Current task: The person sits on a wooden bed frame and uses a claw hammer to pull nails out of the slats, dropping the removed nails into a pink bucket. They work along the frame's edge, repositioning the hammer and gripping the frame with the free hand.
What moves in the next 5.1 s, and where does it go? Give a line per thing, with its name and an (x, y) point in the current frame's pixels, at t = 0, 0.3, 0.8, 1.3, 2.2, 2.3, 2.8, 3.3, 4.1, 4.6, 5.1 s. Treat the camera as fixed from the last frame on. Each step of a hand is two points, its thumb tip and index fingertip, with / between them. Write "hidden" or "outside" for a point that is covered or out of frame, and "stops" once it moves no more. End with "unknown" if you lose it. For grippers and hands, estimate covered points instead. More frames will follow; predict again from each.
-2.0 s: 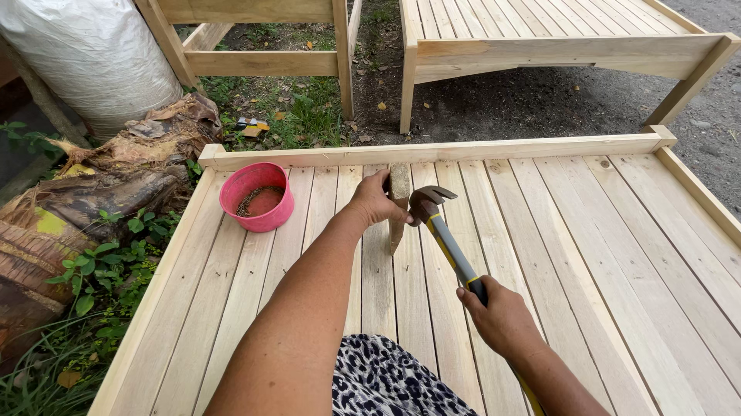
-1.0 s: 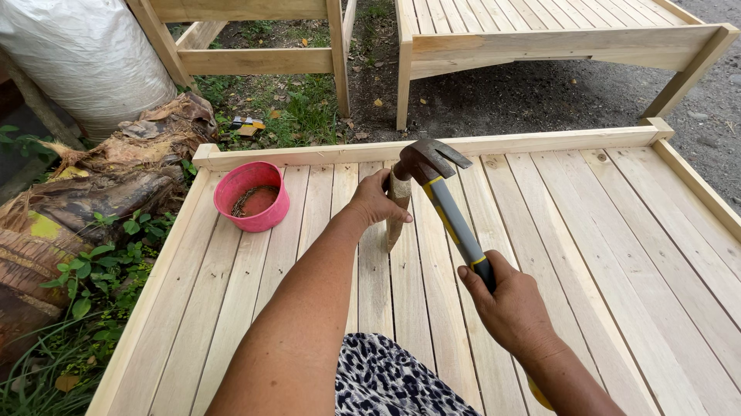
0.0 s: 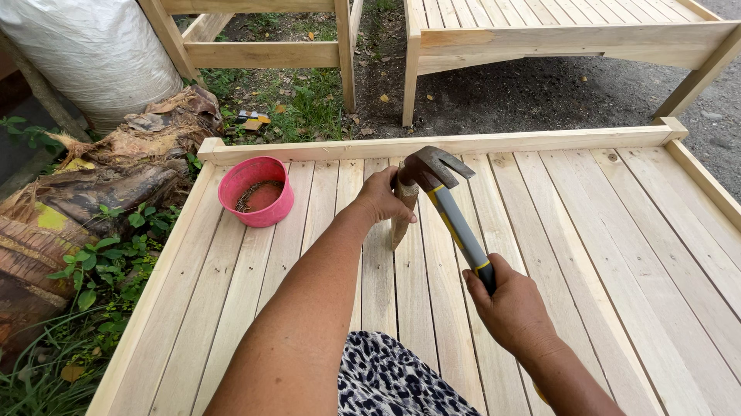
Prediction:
claw hammer with grey and yellow handle: (460, 232) (478, 234) (467, 263) (463, 270) (441, 289) stops
pointed wooden wedge: (403, 208) (404, 203) (405, 203) (405, 202) (408, 201) (406, 200) (405, 202) (420, 226) (406, 191) (431, 214) (416, 191)
left hand: (417, 222)/(409, 181) (416, 223)/(407, 179) (414, 222)/(408, 179) (415, 223)/(408, 179) (418, 223)/(410, 181) (418, 222)/(409, 176) (417, 222)/(405, 176) (421, 258)/(414, 213) (427, 207)/(408, 168) (430, 246)/(424, 201) (419, 227)/(415, 171)
right hand: (465, 277)/(479, 290) (474, 278)/(484, 297) (470, 305)/(480, 323) (466, 310)/(478, 328) (453, 324)/(469, 334) (453, 323)/(468, 335) (452, 326)/(466, 337) (444, 323)/(455, 335) stops

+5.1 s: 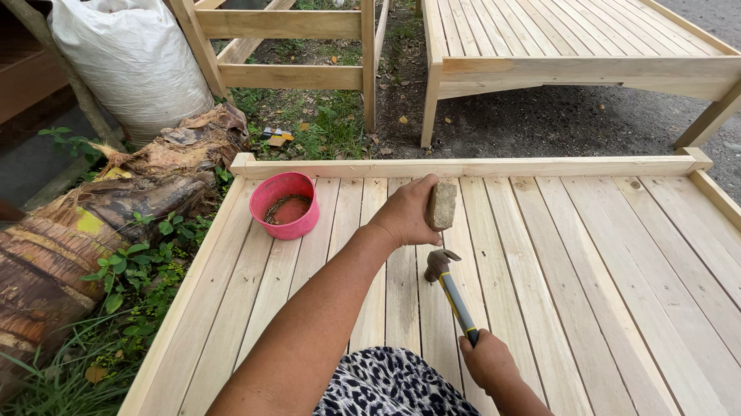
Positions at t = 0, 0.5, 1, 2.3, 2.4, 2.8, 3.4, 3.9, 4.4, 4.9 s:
claw hammer with grey and yellow handle: (457, 304) (460, 306) (461, 310) (442, 313) (443, 310) (443, 313) (440, 302) (462, 257) (436, 315) (446, 288)
pointed wooden wedge: (441, 210) (394, 223) (392, 223) (390, 217) (390, 217) (392, 216) (386, 217) (389, 218) (392, 218) (398, 220)
left hand: (444, 246)/(441, 191) (407, 251)/(395, 207) (406, 248)/(393, 203) (403, 239)/(384, 184) (402, 239)/(386, 187) (405, 239)/(392, 189) (399, 238)/(382, 188) (402, 240)/(384, 187) (405, 240)/(381, 184) (409, 248)/(398, 199)
right hand: (462, 341)/(473, 354) (464, 344)/(476, 357) (464, 350)/(478, 362) (449, 350)/(462, 366) (450, 348)/(464, 365) (446, 349)/(459, 362) (450, 342)/(464, 353) (455, 300)/(463, 319) (445, 351)/(460, 362) (449, 328)/(461, 344)

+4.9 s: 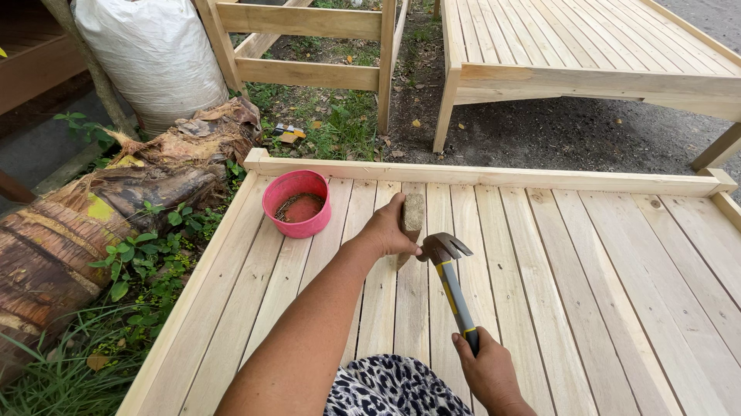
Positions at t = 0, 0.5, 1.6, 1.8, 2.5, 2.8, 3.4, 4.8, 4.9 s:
claw hammer with grey and yellow handle: (455, 297) (444, 320) (443, 327) (427, 319) (423, 311) (422, 321) (421, 320) (412, 318) (412, 317)
pointed wooden wedge: (411, 225) (426, 231) (392, 221) (391, 216) (394, 214) (397, 216) (396, 215) (408, 221) (419, 219)
left hand: (421, 255)/(411, 204) (427, 265)/(423, 216) (404, 221)/(383, 186) (405, 213)/(382, 177) (410, 210)/(385, 176) (412, 211)/(386, 176) (412, 209)/(386, 171) (421, 237)/(402, 185) (432, 247)/(419, 200)
right hand: (456, 338)/(467, 355) (451, 358)/(465, 370) (448, 368)/(465, 374) (436, 360)/(454, 366) (431, 346)/(445, 352) (432, 359)/(446, 364) (430, 358)/(442, 362) (420, 355)/(436, 360) (420, 355)/(434, 360)

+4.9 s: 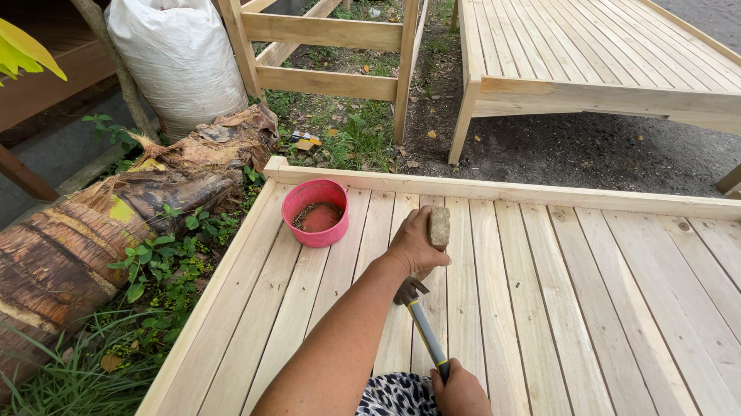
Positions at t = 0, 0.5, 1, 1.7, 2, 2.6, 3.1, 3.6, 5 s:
claw hammer with grey and yellow handle: (425, 332) (423, 331) (429, 330) (431, 332) (411, 315) (396, 310) (401, 314) (393, 286) (396, 283)
pointed wooden wedge: (438, 233) (404, 228) (367, 226) (359, 231) (363, 231) (335, 234) (356, 228) (333, 236) (321, 241)
left hand: (450, 263)/(438, 214) (419, 249)/(413, 201) (380, 255)/(375, 203) (369, 256)/(370, 204) (371, 256)/(374, 206) (355, 256)/(336, 208) (366, 251)/(360, 197) (347, 262)/(338, 210) (340, 259)/(317, 212)
right hand: (433, 372)/(447, 377) (431, 372)/(446, 378) (436, 370)/(451, 376) (437, 370)/(453, 377) (416, 349)/(433, 361) (401, 347)/(417, 353) (410, 353)/(422, 362) (401, 320)/(416, 324) (402, 315)/(417, 319)

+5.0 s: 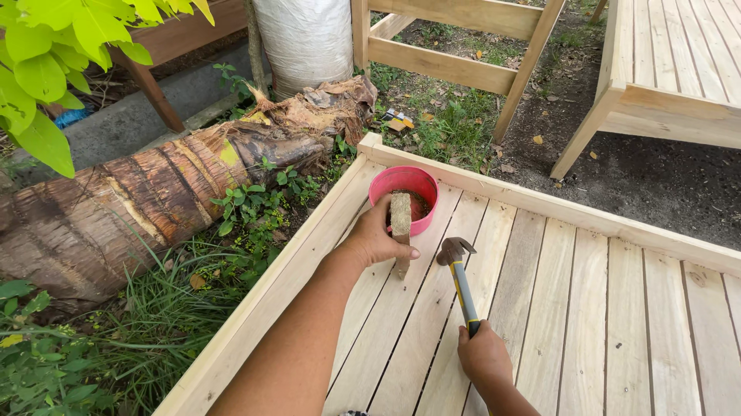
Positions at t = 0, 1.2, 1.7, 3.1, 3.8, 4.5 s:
claw hammer with grey and yellow handle: (463, 292) (467, 298) (489, 242) (494, 275) (473, 331) (474, 330)
pointed wooden wedge: (401, 231) (425, 231) (418, 228) (425, 232) stops
left hand: (416, 255)/(404, 200) (428, 241)/(423, 203) (423, 235)/(420, 209) (434, 244)/(429, 216) stops
right hand: (462, 327)/(477, 337) (464, 337)/(476, 346) (480, 285)/(496, 305) (489, 319)/(503, 337) (474, 370)/(484, 385) (476, 368)/(491, 377)

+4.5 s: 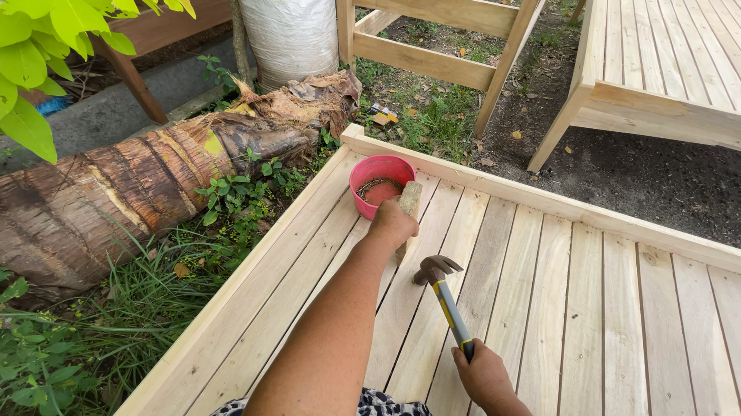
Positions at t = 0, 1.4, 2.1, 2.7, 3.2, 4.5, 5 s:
claw hammer with grey and yellow handle: (450, 312) (453, 291) (463, 274) (467, 284) (446, 293) (435, 309) (435, 308)
left hand: (414, 229)/(406, 207) (409, 226)/(396, 211) (409, 228)/(396, 212) (408, 228)/(396, 209) (409, 226)/(400, 189) (410, 231)/(404, 199) (421, 231)/(406, 199)
right hand: (452, 347)/(466, 356) (454, 330)/(468, 343) (457, 314)/(468, 328) (459, 322)/(470, 339) (446, 326)/(458, 342) (440, 346)/(453, 357) (440, 346)/(451, 359)

